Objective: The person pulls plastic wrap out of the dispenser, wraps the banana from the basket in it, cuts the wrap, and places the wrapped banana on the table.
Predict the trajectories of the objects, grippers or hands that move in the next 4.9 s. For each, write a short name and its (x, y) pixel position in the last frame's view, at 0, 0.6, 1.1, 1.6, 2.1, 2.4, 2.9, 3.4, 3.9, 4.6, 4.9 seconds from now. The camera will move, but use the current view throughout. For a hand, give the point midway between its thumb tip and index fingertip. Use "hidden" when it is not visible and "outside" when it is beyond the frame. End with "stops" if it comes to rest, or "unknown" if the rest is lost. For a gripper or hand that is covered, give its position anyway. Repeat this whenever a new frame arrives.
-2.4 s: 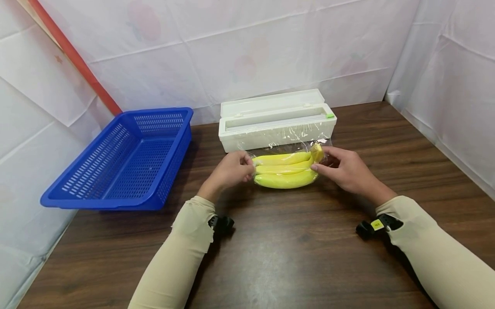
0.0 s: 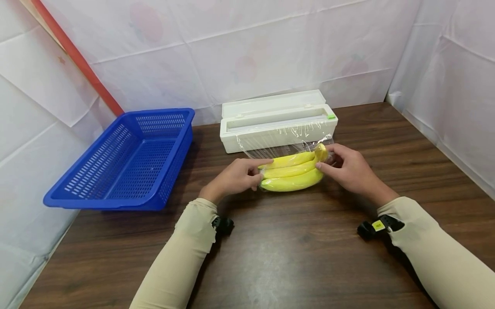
left hand: (262, 170) (260, 163) (260, 164) (256, 162) (255, 159) (255, 154) (254, 157) stops
right hand: (312, 159) (312, 160) (312, 160) (313, 159) (312, 161) (312, 161) (311, 162) (311, 161) (311, 159) (322, 147) (326, 143)

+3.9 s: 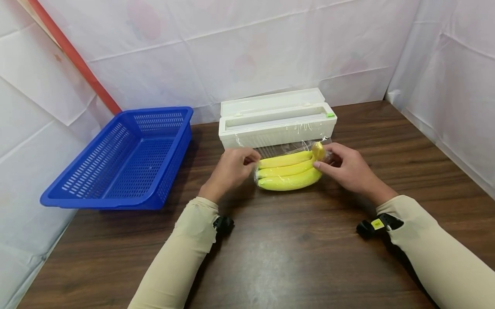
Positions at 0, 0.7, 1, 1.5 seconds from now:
right hand: (310, 158) (321, 145) (325, 142) unknown

